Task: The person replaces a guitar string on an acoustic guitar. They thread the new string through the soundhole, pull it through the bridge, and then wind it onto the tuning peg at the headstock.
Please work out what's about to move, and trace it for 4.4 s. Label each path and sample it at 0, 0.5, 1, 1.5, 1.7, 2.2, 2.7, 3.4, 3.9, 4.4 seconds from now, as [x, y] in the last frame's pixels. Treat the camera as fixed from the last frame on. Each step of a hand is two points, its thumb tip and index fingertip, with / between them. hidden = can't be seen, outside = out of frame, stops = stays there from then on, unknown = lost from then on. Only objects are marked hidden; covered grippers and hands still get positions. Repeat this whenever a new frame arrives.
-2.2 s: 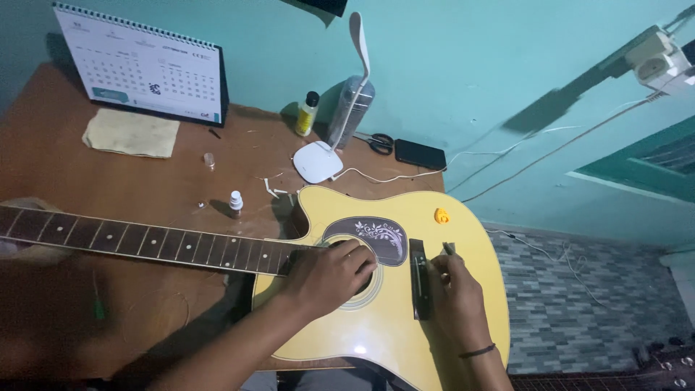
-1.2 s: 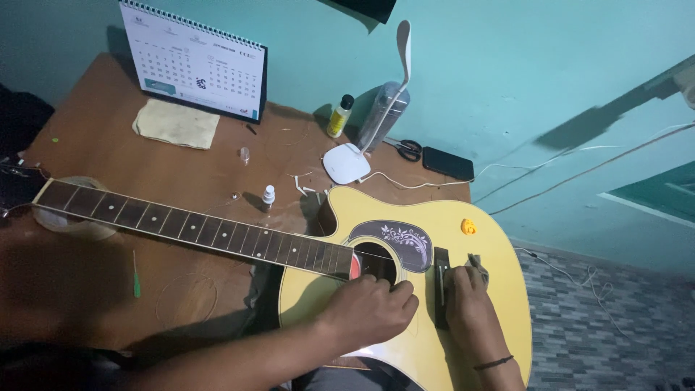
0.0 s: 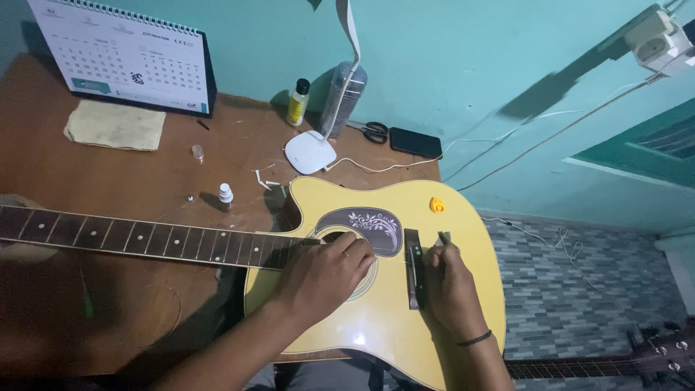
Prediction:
thin metal guitar string: [380, 254] [380, 255] [379, 257] hidden hidden hidden [398, 267] [370, 300] stops
left hand: [370, 261]/[363, 257] [367, 261]/[360, 261] [367, 264]/[361, 262] [364, 264]/[356, 262] [363, 262]/[354, 263] [365, 264]/[360, 264] [396, 274]/[375, 271] [412, 293]/[411, 282] [412, 296]/[412, 292] [409, 297]/[406, 292]
right hand: [438, 258]/[434, 269] [430, 263]/[431, 272] [428, 268]/[426, 262] [429, 271]/[423, 267] [429, 266]/[422, 265] [427, 267]/[422, 269] [441, 261]/[440, 264] [426, 285]/[420, 290] [425, 292]/[416, 299] [433, 295]/[423, 296]

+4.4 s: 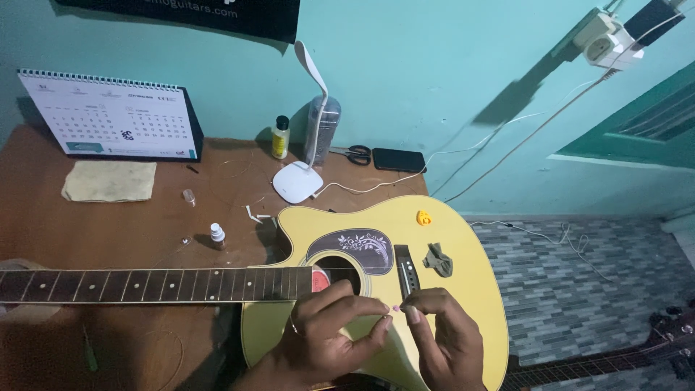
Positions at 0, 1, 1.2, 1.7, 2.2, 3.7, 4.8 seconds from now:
thin metal guitar string: [353, 324] [358, 318] [358, 320] [365, 325] [376, 288] [371, 290] [314, 311]
left hand: [387, 317]/[383, 311] [385, 317]/[391, 305] [386, 319]/[392, 311] [390, 326]/[392, 319] [393, 315]/[387, 290] [373, 300]/[360, 293] [323, 327]/[311, 319]
right hand: [414, 311]/[406, 313] [406, 310]/[402, 311] [408, 313]/[403, 317] [411, 324]/[406, 327] [434, 297]/[433, 300] [421, 279]/[419, 283] [434, 260]/[413, 251]

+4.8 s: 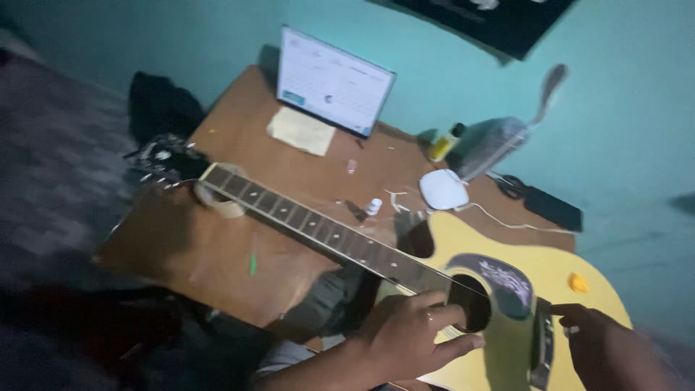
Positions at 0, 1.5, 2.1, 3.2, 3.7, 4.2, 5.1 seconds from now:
thin metal guitar string: [467, 324] hidden [508, 320] [510, 324] [511, 320] [511, 323] [504, 318]
white bridge pin: hidden [462, 188] [581, 344] [562, 338] [563, 337] [557, 337] [558, 334]
left hand: [479, 345]/[456, 329] [418, 327]/[419, 334] [496, 319]/[485, 317] [496, 320]/[487, 320] [497, 319]/[491, 318] [496, 319]/[490, 318] [489, 318]/[482, 317]
right hand: [580, 335]/[552, 312] [457, 210]/[457, 213] [578, 356]/[586, 350] [567, 346]/[568, 342] [568, 347]/[568, 343] [559, 350]/[562, 344] [561, 337]/[570, 359]

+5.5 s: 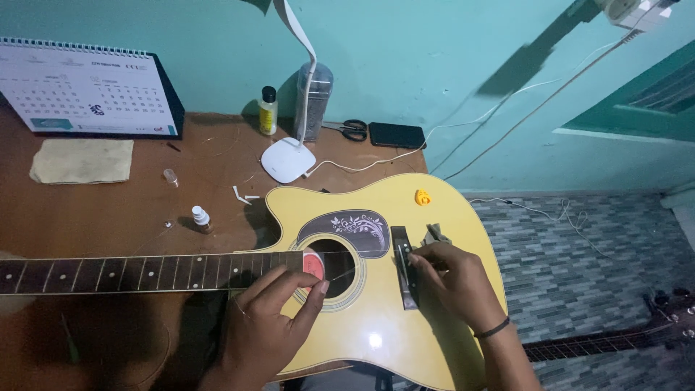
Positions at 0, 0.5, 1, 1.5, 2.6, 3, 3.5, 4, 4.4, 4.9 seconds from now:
white bridge pin: [409, 256] [415, 257] [440, 261] [434, 266] [411, 255] [413, 256] [451, 283] [431, 267] [417, 259] [416, 260]
right hand: [414, 262]/[411, 259] [418, 251]/[418, 264] [450, 256]/[446, 265] [446, 269]/[438, 258] [414, 260]/[412, 260] [418, 260]/[415, 266] [463, 279]/[449, 283] [444, 271]/[438, 265] [427, 260]/[422, 258] [422, 261]/[418, 263]

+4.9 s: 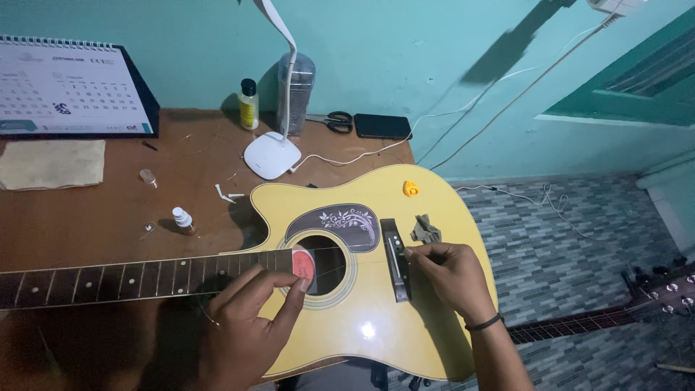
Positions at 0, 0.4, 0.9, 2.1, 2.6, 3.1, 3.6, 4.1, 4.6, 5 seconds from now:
thin metal guitar string: [318, 277] [317, 277] [318, 274] [323, 273] [320, 274] [318, 285] [321, 282] [335, 271] [326, 263] hidden
small crumpled gray cloth: [426, 230] [426, 230] [426, 230] [426, 230] [426, 230] [422, 232] [402, 255] [399, 248] [428, 239] hidden
left hand: [302, 282]/[296, 288] [303, 282]/[299, 286] [303, 281]/[298, 285] [311, 283]/[302, 285] [305, 282]/[301, 284] [305, 291]/[300, 295] [307, 291]/[303, 291] [324, 279]/[317, 283] [309, 270]/[305, 274] [306, 270]/[302, 275]
right hand: [411, 252]/[406, 254] [401, 247]/[397, 252] [404, 250]/[398, 251] [402, 253]/[399, 257] [398, 248]/[411, 258] [420, 239]/[418, 222] [403, 250]/[405, 259] [398, 249]/[406, 259] [429, 244]/[430, 249] [400, 253]/[409, 258]

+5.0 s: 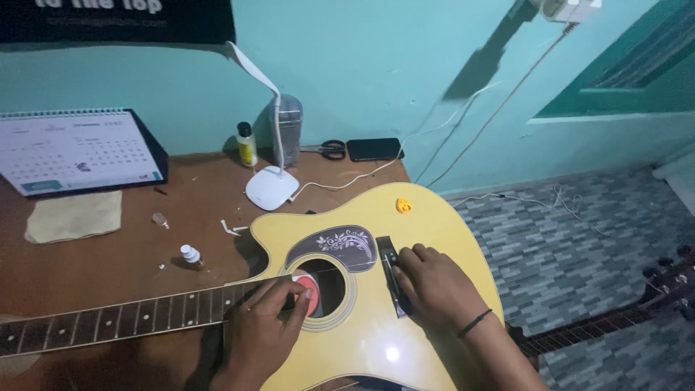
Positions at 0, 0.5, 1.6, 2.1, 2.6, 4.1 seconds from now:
left hand: [305, 294]/[302, 299] [303, 295]/[302, 298] [284, 311]/[282, 316] unknown
right hand: [394, 270]/[405, 274] [394, 274]/[404, 274] [228, 222]/[231, 223] [215, 232]/[215, 225] [207, 210]/[202, 206] [412, 268]/[418, 259]

